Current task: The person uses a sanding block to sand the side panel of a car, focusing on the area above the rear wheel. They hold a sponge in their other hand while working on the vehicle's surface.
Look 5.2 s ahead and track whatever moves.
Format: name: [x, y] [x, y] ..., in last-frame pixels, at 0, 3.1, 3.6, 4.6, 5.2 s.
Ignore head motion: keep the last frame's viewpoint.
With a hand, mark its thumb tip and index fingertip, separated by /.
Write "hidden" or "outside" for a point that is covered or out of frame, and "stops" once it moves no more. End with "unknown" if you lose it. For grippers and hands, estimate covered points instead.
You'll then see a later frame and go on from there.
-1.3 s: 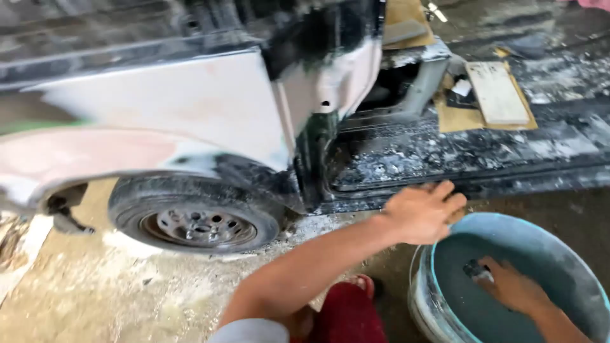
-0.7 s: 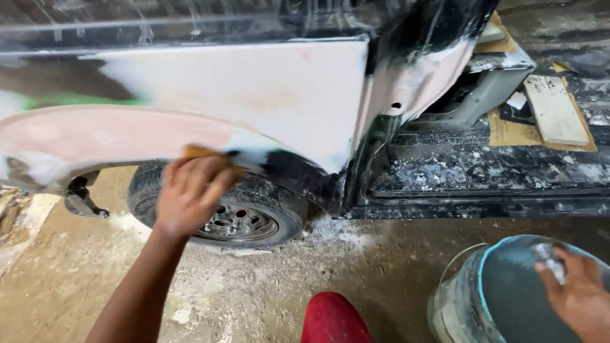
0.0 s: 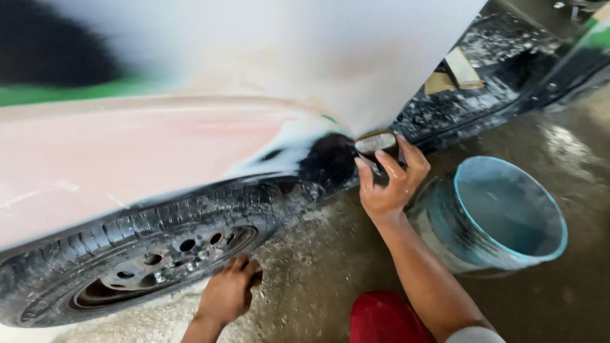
sandpaper-wrapped sanding block: [378, 148] [370, 152] [354, 128] [335, 128] [322, 120]
yellow sponge: hidden hidden [184, 241] [184, 220] [187, 216]
right hand: [361, 158]/[378, 152] [348, 154]/[359, 152] [335, 136]/[348, 137] [318, 128]/[327, 134] [313, 126]/[319, 129]

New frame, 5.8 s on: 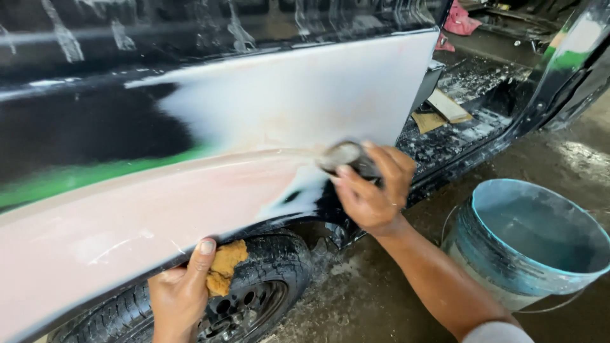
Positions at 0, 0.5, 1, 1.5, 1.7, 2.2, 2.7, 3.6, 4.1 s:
sandpaper-wrapped sanding block: [349, 161] [356, 163] [335, 153] [358, 158] [336, 157] [355, 163] [382, 173] [347, 162] [334, 164]
yellow sponge: [224, 267] [225, 265] [225, 264] [226, 263] [227, 266] [224, 267] [228, 264] [224, 271] [171, 301]
left hand: [207, 244]/[192, 302] [211, 241]/[186, 296] [209, 241]/[192, 298] [209, 240]/[188, 297] [210, 243]/[191, 300] [207, 244]/[188, 299] [210, 240]/[197, 278] [206, 248]/[198, 302] [155, 262]/[166, 315]
right hand: [335, 166]/[342, 166] [342, 166]/[345, 166] [331, 161]/[334, 162] [343, 165]/[348, 164] [333, 163]/[335, 163] [342, 170]/[348, 170] [362, 181]/[373, 178] [334, 168]/[342, 168] [325, 162]/[321, 170]

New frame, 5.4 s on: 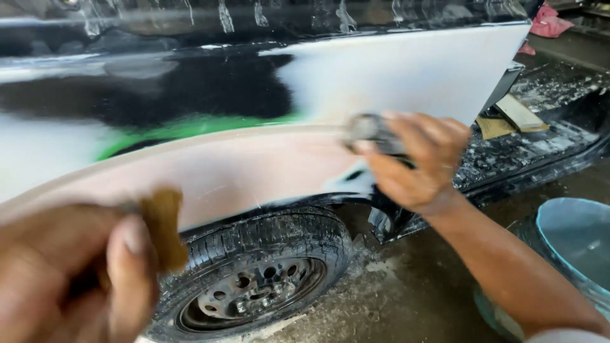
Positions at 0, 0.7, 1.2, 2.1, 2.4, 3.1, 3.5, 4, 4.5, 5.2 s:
sandpaper-wrapped sanding block: [376, 135] [292, 139] [302, 136] [303, 129] [373, 136] [325, 129] [248, 136] [207, 144] [242, 137] [258, 136]
yellow sponge: [162, 229] [110, 99] [219, 276] [208, 255] [215, 253] [211, 252] [214, 254] [214, 254] [211, 257] [185, 273]
left hand: [151, 250]/[172, 263] [178, 152]/[187, 149] [210, 261]/[213, 242] [191, 229]/[191, 272] [195, 227]/[194, 272] [191, 225]/[188, 273] [197, 226]/[185, 272] [201, 228]/[180, 277] [201, 228]/[167, 274] [175, 237]/[180, 264]
right hand: [345, 143]/[361, 136] [260, 154]/[272, 148] [287, 148]/[290, 149] [292, 136]/[299, 133] [356, 142]/[356, 142] [306, 141]/[310, 137] [234, 150]/[234, 151] [196, 161]/[189, 163] [229, 154]/[218, 151] [233, 150]/[233, 149]

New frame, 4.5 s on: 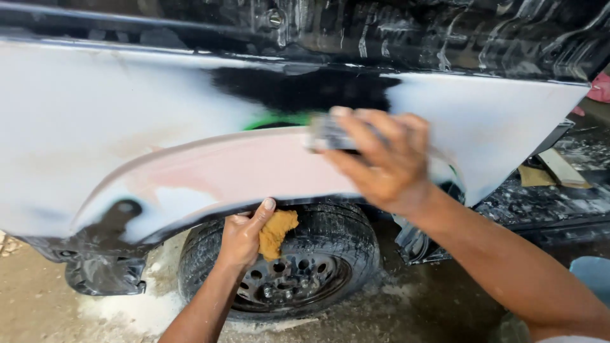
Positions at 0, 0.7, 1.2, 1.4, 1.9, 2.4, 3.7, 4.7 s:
sandpaper-wrapped sanding block: [343, 132] [360, 132] [292, 127] [305, 132] [339, 133] [289, 136] [178, 167] [170, 167]
yellow sponge: [276, 232] [251, 242] [263, 230] [257, 235] [260, 234] [266, 232] [268, 238] [266, 239]
left hand: [272, 206]/[239, 238] [249, 210]/[248, 234] [252, 204]/[254, 233] [254, 202]/[256, 231] [254, 210]/[253, 237] [257, 208]/[258, 231] [261, 210]/[264, 236] [261, 210]/[263, 234]
right hand: [325, 145]/[327, 139] [333, 141]/[343, 139] [286, 148]/[286, 152] [295, 155]/[295, 157] [322, 151]/[320, 153] [271, 157]/[274, 160] [149, 189]/[179, 190] [147, 190]/[177, 192]

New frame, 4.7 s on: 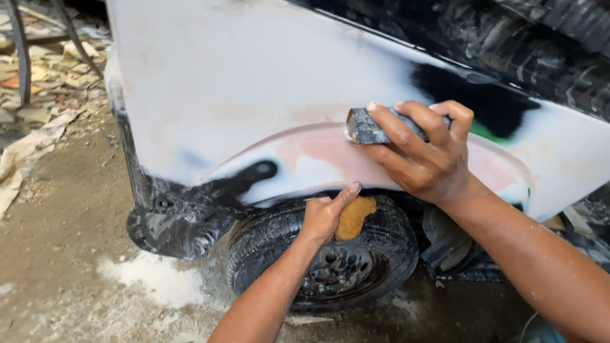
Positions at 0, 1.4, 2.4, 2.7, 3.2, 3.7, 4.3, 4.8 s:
sandpaper-wrapped sanding block: [387, 125] [363, 124] [370, 123] [369, 129] [376, 128] [384, 124] [358, 126] [384, 125]
left hand: [357, 190]/[347, 213] [359, 189]/[334, 214] [357, 186]/[335, 212] [359, 188]/[348, 209] [359, 187]/[348, 209] [360, 186]/[339, 212] [362, 188]/[333, 215] [358, 187]/[330, 215]
right hand: [364, 139]/[373, 148] [345, 139]/[352, 138] [340, 144]/[362, 146] [342, 148]/[367, 151] [355, 137]/[365, 138] [353, 139]/[355, 137] [338, 142]/[349, 143] [360, 142]/[363, 141]

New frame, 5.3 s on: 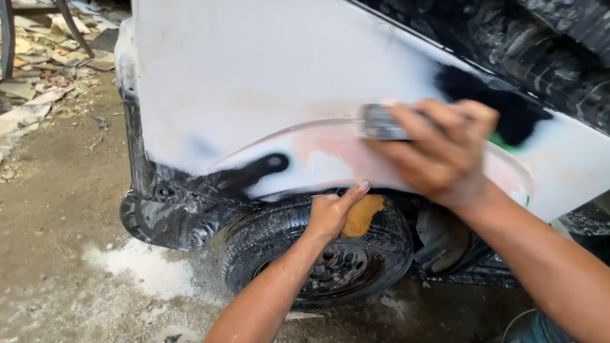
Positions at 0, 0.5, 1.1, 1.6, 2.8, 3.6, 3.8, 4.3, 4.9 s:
sandpaper-wrapped sanding block: [398, 123] [333, 122] [323, 126] [232, 151] [254, 140] [370, 122] [289, 133] [351, 118] [374, 118]
yellow sponge: [361, 214] [362, 215] [364, 218] [355, 226] [357, 221] [361, 215] [360, 222] [355, 214] [358, 213]
left hand: [367, 188]/[350, 206] [367, 189]/[351, 161] [367, 189]/[349, 159] [364, 180]/[348, 155] [364, 184]/[355, 167] [365, 188]/[364, 186] [361, 196]/[357, 183] [362, 185]/[346, 179] [366, 187]/[335, 210]
right hand: [361, 140]/[373, 141] [307, 143]/[302, 142] [289, 143]/[287, 143] [215, 171]/[217, 179] [239, 158]/[237, 160] [337, 137]/[342, 136] [277, 146]/[273, 146] [331, 136]/[330, 131] [357, 133]/[362, 132]

